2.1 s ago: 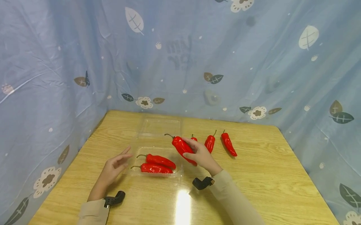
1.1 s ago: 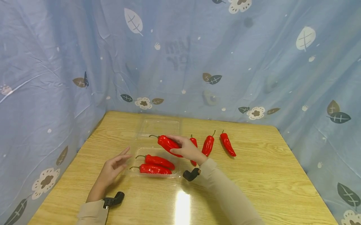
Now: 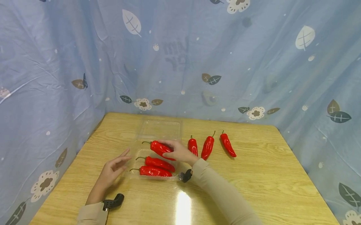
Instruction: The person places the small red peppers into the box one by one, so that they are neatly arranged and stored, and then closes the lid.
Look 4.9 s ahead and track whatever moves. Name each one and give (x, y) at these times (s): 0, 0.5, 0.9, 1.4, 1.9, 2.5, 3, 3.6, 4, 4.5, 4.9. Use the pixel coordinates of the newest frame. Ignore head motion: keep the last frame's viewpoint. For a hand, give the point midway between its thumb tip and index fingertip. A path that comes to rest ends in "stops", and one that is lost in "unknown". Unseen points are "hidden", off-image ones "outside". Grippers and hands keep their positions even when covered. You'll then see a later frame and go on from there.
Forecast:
right hand: (160, 148) (159, 152) (159, 152) (159, 153) (160, 151) (165, 144) (176, 142) (199, 139) (206, 139) (222, 137) (230, 138)

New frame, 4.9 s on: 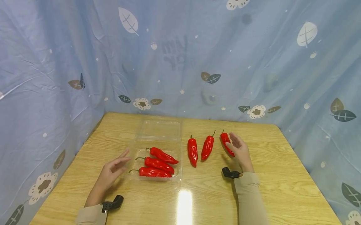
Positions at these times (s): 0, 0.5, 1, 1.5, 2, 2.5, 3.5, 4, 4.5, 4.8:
small red pepper: (227, 144) (227, 143) (229, 144) (231, 144) (232, 144) (232, 143) (227, 137) (217, 136) (207, 136) (203, 138)
right hand: (230, 138) (229, 142) (230, 144) (235, 145) (236, 146) (237, 146) (231, 140) (221, 139) (212, 140) (207, 141)

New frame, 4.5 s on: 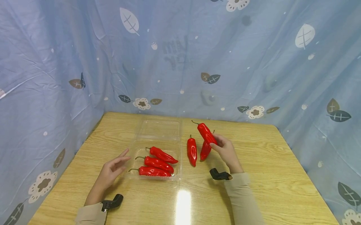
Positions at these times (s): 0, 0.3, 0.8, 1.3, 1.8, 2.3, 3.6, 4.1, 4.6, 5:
small red pepper: (207, 135) (202, 136) (194, 138) (179, 144) (164, 153) (156, 162) (154, 166) (154, 165) (153, 166) (152, 167)
right hand: (211, 139) (206, 140) (198, 143) (183, 150) (169, 157) (161, 164) (158, 168) stops

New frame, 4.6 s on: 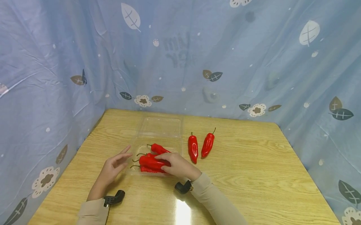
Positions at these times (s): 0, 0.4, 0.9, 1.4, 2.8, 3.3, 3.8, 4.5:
right hand: (159, 164) (158, 165) (158, 168) (165, 158) (207, 138) (215, 139) (214, 140) (209, 142)

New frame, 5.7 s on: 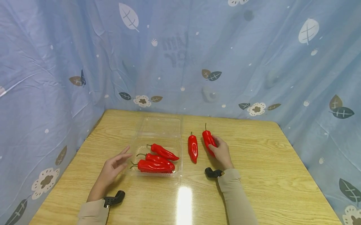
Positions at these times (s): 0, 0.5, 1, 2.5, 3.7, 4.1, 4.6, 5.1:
small red pepper: (210, 142) (208, 141) (206, 139) (177, 147) (159, 156) stops
right hand: (212, 140) (210, 138) (208, 137) (179, 146) (159, 155) (158, 156) (157, 155) (157, 152)

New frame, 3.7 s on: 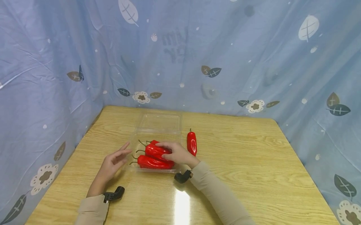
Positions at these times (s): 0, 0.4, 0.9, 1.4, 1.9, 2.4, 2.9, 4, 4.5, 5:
right hand: (159, 151) (157, 152) (156, 152) (156, 149) (159, 145) (174, 140) (189, 138) (193, 142) stops

